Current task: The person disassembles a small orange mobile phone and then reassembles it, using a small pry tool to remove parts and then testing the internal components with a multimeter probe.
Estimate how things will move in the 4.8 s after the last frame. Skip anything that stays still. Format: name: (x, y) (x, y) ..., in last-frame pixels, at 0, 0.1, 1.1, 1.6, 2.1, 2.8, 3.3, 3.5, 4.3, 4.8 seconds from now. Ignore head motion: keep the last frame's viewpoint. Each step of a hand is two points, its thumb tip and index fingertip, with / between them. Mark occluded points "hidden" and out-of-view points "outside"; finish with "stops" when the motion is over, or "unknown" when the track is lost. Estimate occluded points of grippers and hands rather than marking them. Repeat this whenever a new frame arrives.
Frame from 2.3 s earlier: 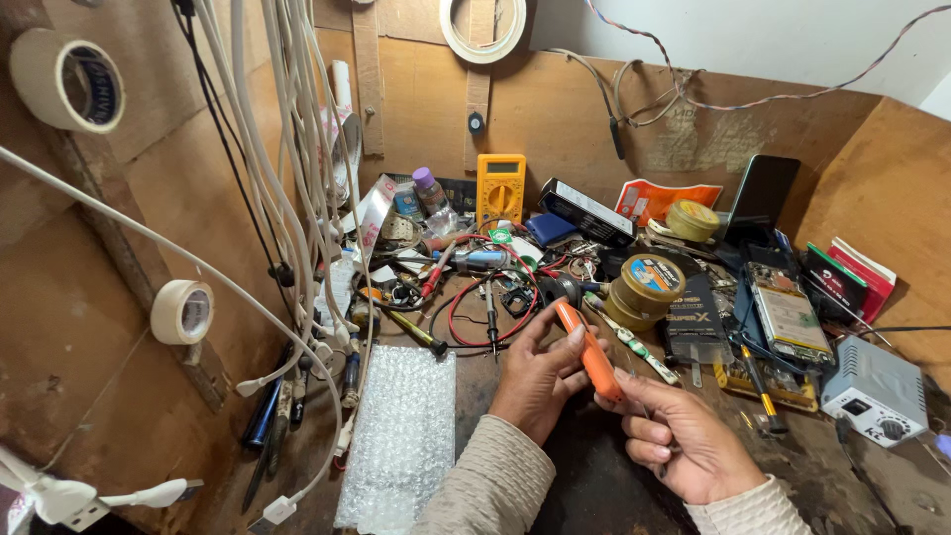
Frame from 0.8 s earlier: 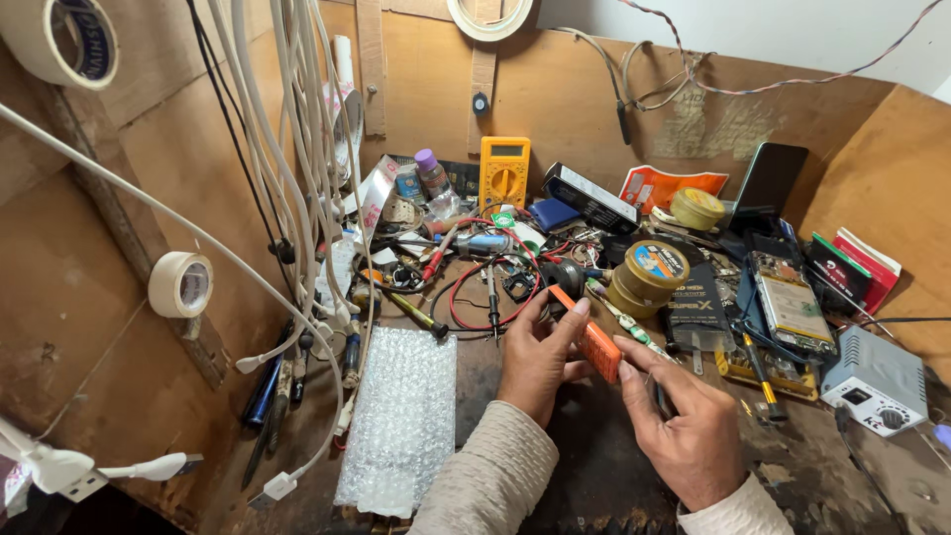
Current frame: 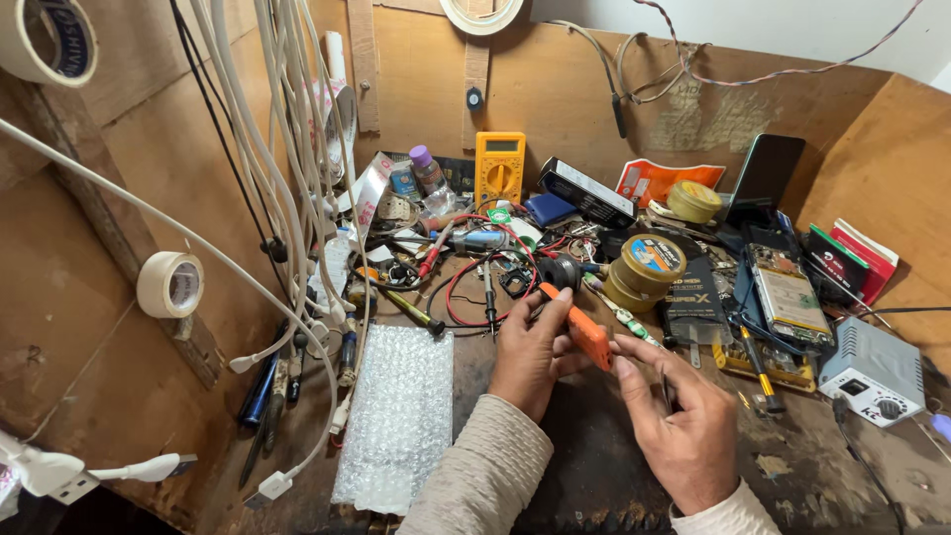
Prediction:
small orange mobile phone: (580, 325) (578, 325) (553, 328) (544, 325) (546, 327) (540, 331) (548, 331) (554, 333) (562, 339) (554, 331)
thin metal pry tool: (667, 392) (655, 396) (609, 360) (587, 343) (605, 363) (573, 347) (586, 360) (594, 364) (626, 365) (620, 353)
left hand: (562, 293)/(565, 291) (557, 295)/(563, 293) (546, 291)/(534, 286) (528, 284)/(529, 285) (527, 286)/(531, 285) (531, 286)/(537, 292) (540, 291)/(542, 291) (546, 291)/(539, 284) (560, 308)/(538, 281) (530, 286)/(541, 285)
right hand: (622, 360)/(626, 338) (604, 378)/(622, 339) (631, 351)/(597, 363) (593, 352)/(588, 336) (589, 350)/(591, 329) (576, 360)/(569, 346) (594, 374)/(591, 350) (605, 383)/(600, 359) (636, 369)/(632, 363) (625, 360)/(620, 340)

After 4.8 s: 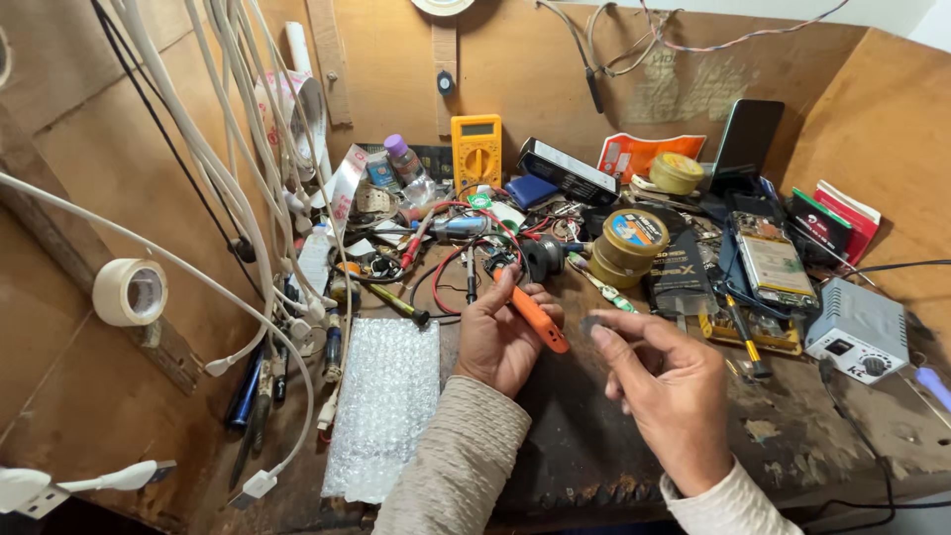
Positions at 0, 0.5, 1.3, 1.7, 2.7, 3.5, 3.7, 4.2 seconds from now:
thin metal pry tool: (594, 328) (592, 346) (593, 357) (565, 339) (579, 355) (581, 351) (582, 349) (570, 364)
left hand: (505, 269)/(516, 266) (506, 270)/(521, 273) (513, 271)/(524, 283) (524, 273)/(532, 285) (530, 280)/(514, 261) (532, 284)/(505, 261) (538, 290)/(505, 257) (541, 291)/(523, 254)
right hand: (599, 335)/(594, 316) (569, 332)/(570, 309) (568, 340)/(574, 321) (572, 348)/(565, 341) (579, 360)/(575, 358) (584, 368)/(580, 347) (583, 355)/(585, 344) (571, 367)/(570, 366)

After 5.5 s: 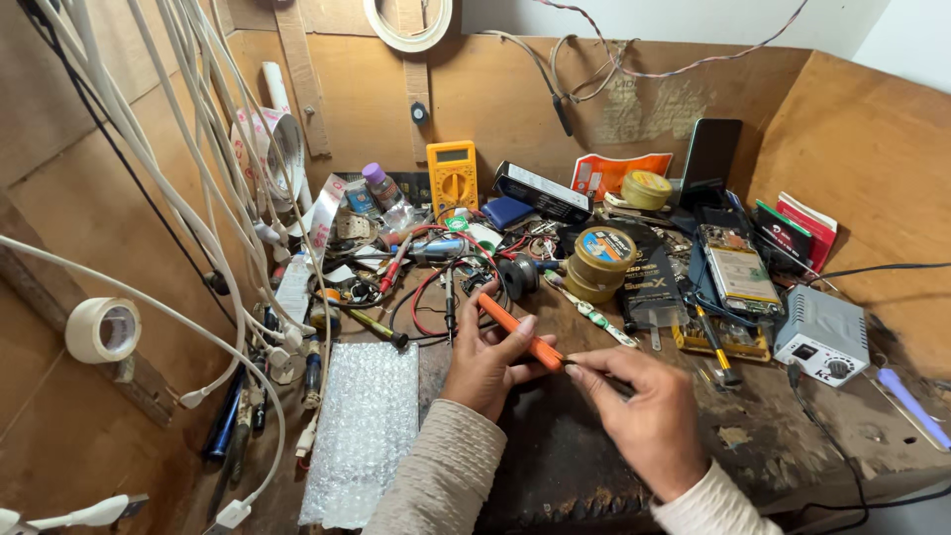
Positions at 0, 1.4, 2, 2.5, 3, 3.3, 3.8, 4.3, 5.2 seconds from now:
thin metal pry tool: (609, 379) (581, 375) (585, 382) (589, 363) (582, 351) (588, 362) (613, 385) (600, 398) (601, 407)
left hand: (527, 324)/(494, 284) (532, 319)/(490, 297) (535, 323)/(490, 299) (522, 315)/(474, 294) (481, 302)/(497, 274) (501, 302)/(511, 285) (522, 311)/(513, 289) (526, 317)/(514, 291) (522, 307)/(514, 298)
right hand: (578, 370)/(580, 357) (571, 367)/(571, 350) (571, 371)/(568, 356) (569, 358)/(574, 338) (573, 364)/(574, 348) (567, 367)/(566, 345) (574, 365)/(576, 345) (566, 378)/(563, 358) (569, 382)/(562, 341)

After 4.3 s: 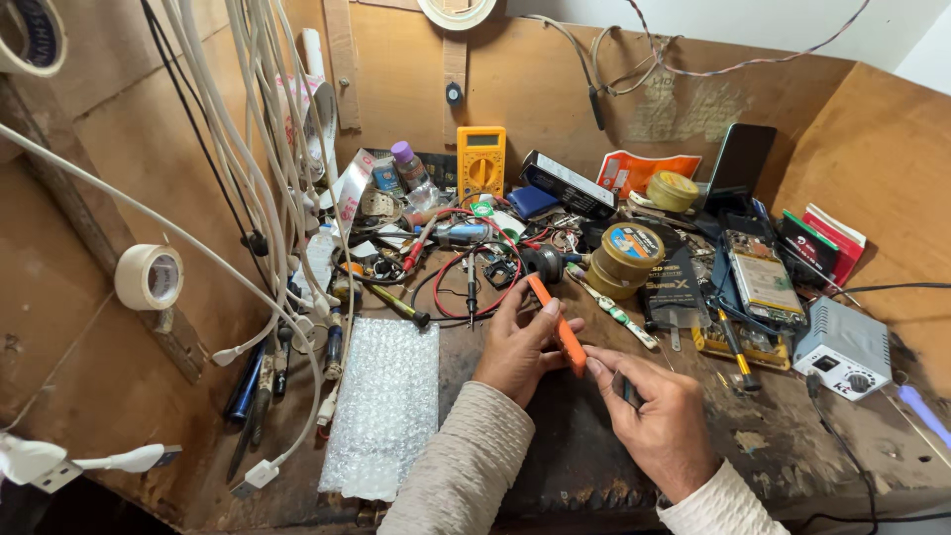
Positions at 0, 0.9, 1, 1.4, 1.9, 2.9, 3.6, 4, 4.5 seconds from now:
thin metal pry tool: (627, 389) (631, 396) (628, 395) (618, 392) (621, 388) (625, 389) (606, 373) (598, 360) (583, 334)
left hand: (553, 304)/(540, 278) (551, 294)/(540, 285) (550, 294)/(541, 287) (551, 291)/(541, 284) (559, 297)/(548, 287) (573, 314)/(552, 282) (523, 283)/(539, 288) (521, 285)/(534, 290) (513, 283)/(533, 288)
right hand: (594, 367)/(592, 347) (599, 370)/(596, 329) (598, 364)/(596, 325) (592, 359)/(593, 321) (597, 358)/(598, 327) (598, 384)/(597, 351) (581, 372)/(582, 347) (572, 357)/(577, 336) (555, 334)/(569, 324)

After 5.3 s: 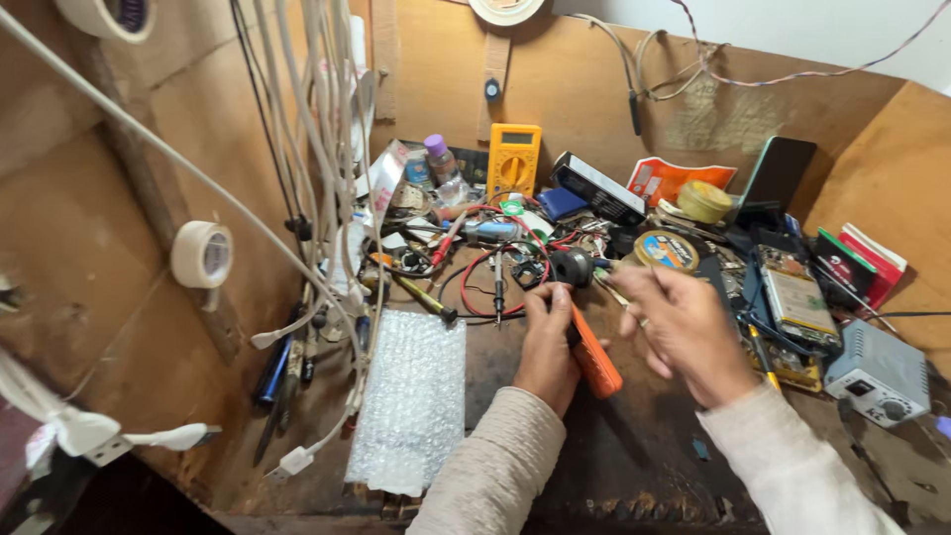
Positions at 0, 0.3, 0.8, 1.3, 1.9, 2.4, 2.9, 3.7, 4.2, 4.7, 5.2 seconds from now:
small orange mobile phone: (587, 348) (581, 334) (581, 330) (579, 328) (580, 325) (580, 325) (578, 326) (576, 332) (572, 321) (575, 329) (583, 332)
thin metal pry tool: (624, 276) (641, 357) (656, 360) (657, 370) (641, 355) (630, 344) (634, 349) (619, 330) (613, 323) (607, 316) (643, 321)
left hand: (556, 291)/(565, 289) (574, 288)/(564, 281) (580, 290)/(556, 284) (582, 289)/(557, 281) (584, 289)/(556, 288) (616, 326)/(562, 288) (611, 329)/(558, 286) (559, 280)/(560, 283) (540, 281)/(553, 289) (582, 293)/(553, 285) (595, 306)/(558, 288)
right hand: (632, 279)/(612, 288) (656, 364)/(631, 355) (649, 366)/(648, 338) (638, 362)/(641, 341) (630, 359)/(629, 333) (632, 350)/(624, 340) (637, 352)/(643, 330) (617, 338)/(618, 325) (599, 348)/(602, 316) (611, 323)/(611, 311) (638, 309)/(634, 301)

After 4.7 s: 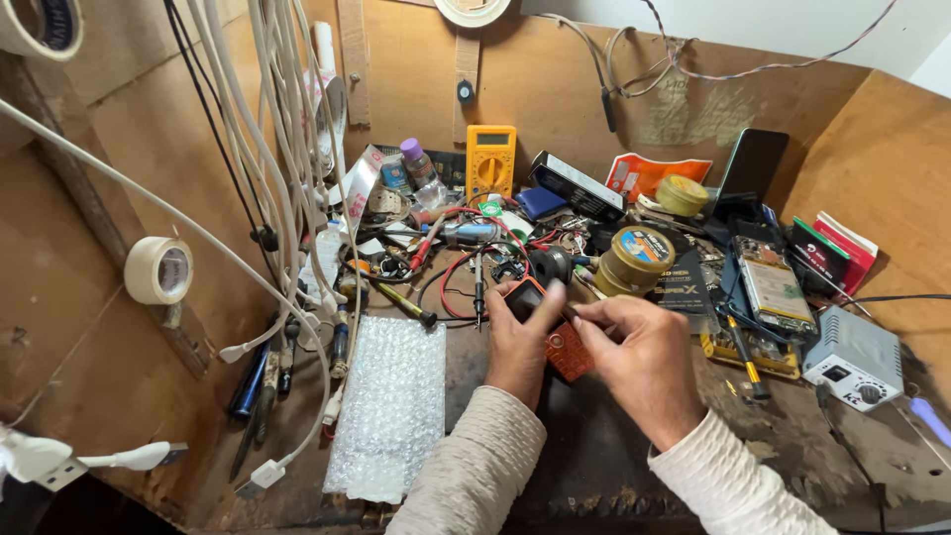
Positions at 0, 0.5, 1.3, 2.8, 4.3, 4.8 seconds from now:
small orange mobile phone: (548, 327) (557, 330) (557, 332) (563, 330) (574, 308) (575, 317)
thin metal pry tool: (576, 314) (611, 317) (572, 305) (566, 284) (629, 322) (635, 336)
left hand: (553, 291)/(526, 284) (566, 304)/(531, 287) (587, 321)/(540, 289) (592, 325)/(540, 291) (579, 329)/(579, 272) (599, 329)/(580, 287)
right hand: (580, 321)/(581, 308) (605, 305)/(602, 298) (577, 310)/(578, 294) (576, 284)/(572, 269) (622, 305)/(628, 311) (622, 315)/(626, 322)

